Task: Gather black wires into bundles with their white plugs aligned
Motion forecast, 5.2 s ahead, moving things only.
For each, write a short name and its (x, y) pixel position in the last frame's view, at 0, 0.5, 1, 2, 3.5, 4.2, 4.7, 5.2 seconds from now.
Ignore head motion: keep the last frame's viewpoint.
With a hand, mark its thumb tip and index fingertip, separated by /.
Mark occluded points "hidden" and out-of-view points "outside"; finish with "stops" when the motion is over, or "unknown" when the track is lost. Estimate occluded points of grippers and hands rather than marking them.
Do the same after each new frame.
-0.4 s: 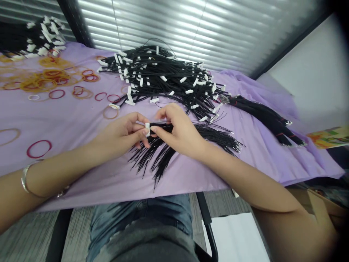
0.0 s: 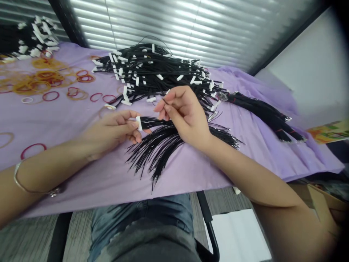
black wire harness with white plug: (154, 122) (147, 123) (147, 125) (147, 124) (153, 124) (152, 124) (147, 120) (146, 120)
left hand: (145, 125)/(143, 123) (146, 126)/(144, 124) (145, 127)/(143, 124) (145, 131)/(142, 123) (141, 124)/(139, 130) (147, 124)/(143, 129) (148, 123)/(145, 124) (145, 121)/(143, 123)
right hand: (167, 106)/(155, 98) (153, 125)/(152, 129) (151, 125)/(151, 127) (151, 125)/(149, 126) (145, 156)/(144, 155) (150, 148)/(150, 150) (150, 129)/(153, 134) (155, 120)/(156, 128)

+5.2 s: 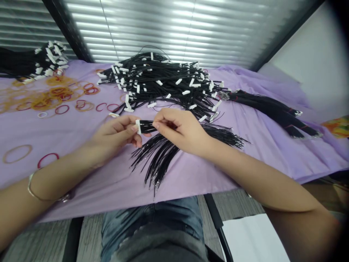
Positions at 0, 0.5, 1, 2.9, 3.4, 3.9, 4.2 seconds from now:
black wire harness with white plug: (147, 126) (148, 132) (185, 89) hidden hidden hidden hidden
black wire harness with white plugs: hidden hidden hidden hidden hidden (138, 85) (122, 38)
left hand: (146, 127)/(144, 129) (151, 136)/(148, 137) (143, 122)/(148, 118) unknown
right hand: (155, 125)/(157, 133) (152, 129)/(156, 136) (163, 99)/(168, 113) (188, 83)/(187, 90) (182, 115)/(181, 104) (179, 118)/(176, 92) (176, 79)/(176, 87)

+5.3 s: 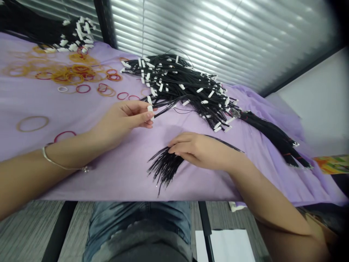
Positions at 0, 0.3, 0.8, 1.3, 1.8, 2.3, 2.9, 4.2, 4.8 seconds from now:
black wire harness with white plugs: (166, 106) (171, 108) (171, 109) (179, 121) (184, 124) (187, 124) (185, 124) (185, 123) (182, 124)
single black wire: hidden hidden (182, 146) (193, 141) (197, 135) (196, 137) (195, 141) (190, 141) (185, 142)
left hand: (159, 115)/(155, 117) (160, 120)/(157, 121) (159, 118)/(160, 118) (167, 131)/(165, 135) (168, 137)/(169, 140) (168, 141)/(169, 144) (169, 141)/(169, 142) (164, 145)/(169, 149) (162, 144)/(166, 147)

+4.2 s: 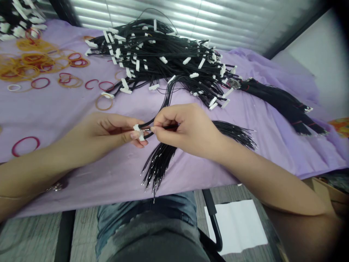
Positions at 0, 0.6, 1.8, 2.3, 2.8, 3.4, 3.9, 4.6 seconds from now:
black wire harness with white plugs: (164, 104) (161, 107) (159, 103) (157, 104) (156, 101) (150, 98) stops
single black wire: (172, 127) (169, 128) (169, 126) (167, 125) (168, 127) (164, 114) (174, 117) (163, 113)
left hand: (141, 137)/(148, 140) (140, 136)/(147, 138) (140, 133)/(145, 136) (139, 132)/(144, 136) (138, 129)/(143, 139) (144, 120)/(145, 120) (137, 116)/(140, 118) (138, 119)/(140, 117)
right hand: (155, 130)/(158, 136) (149, 129)/(151, 136) (153, 128)/(153, 130) (147, 125)/(147, 130) (145, 125)/(146, 132) (150, 121)/(151, 115) (160, 159)/(158, 159) (151, 150)/(148, 152)

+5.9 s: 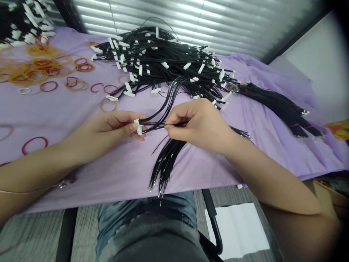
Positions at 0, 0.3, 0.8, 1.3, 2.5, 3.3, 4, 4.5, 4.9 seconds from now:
left hand: (144, 127)/(150, 125) (146, 129)/(151, 128) (146, 132)/(148, 137) (144, 132)/(147, 138) (146, 130)/(152, 127) (146, 132)/(154, 131) stops
right hand: (173, 128)/(175, 134) (174, 130)/(175, 134) (175, 132)/(177, 136) (174, 131)/(176, 135) (171, 131)/(173, 136) (166, 131)/(165, 136) (162, 132)/(163, 136) (165, 132)/(166, 135) (164, 132)/(166, 137)

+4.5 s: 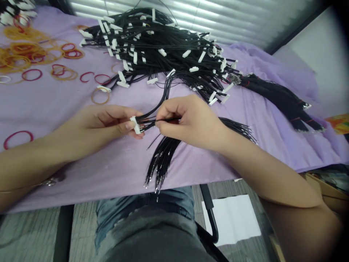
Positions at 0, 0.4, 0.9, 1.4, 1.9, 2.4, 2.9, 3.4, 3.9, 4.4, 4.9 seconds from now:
black wire harness with white plugs: (160, 103) (160, 103) (160, 103) (160, 103) (160, 103) (159, 104) (160, 99) (145, 92) (155, 93) (155, 102) (148, 109)
few black wires with metal tips: (173, 119) (172, 119) (172, 121) (172, 120) (171, 121) (168, 122) (170, 119) (156, 101) (167, 119) stops
left hand: (140, 125)/(148, 125) (140, 125)/(149, 124) (140, 126)/(149, 121) (140, 125)/(149, 123) (140, 126)/(152, 121) (141, 126)/(149, 122) (141, 123)/(145, 117) (132, 107)/(132, 105) (141, 121)/(144, 116) (143, 123)/(147, 116) (140, 122)/(146, 115)
right hand: (161, 125)/(163, 128) (160, 125)/(163, 130) (160, 126)/(162, 132) (161, 127)/(164, 133) (158, 127)/(159, 133) (150, 126)/(153, 132) (148, 123)/(148, 130) (154, 114)/(149, 116) (147, 118)/(138, 115) (150, 119)/(160, 121) (145, 117)/(156, 120)

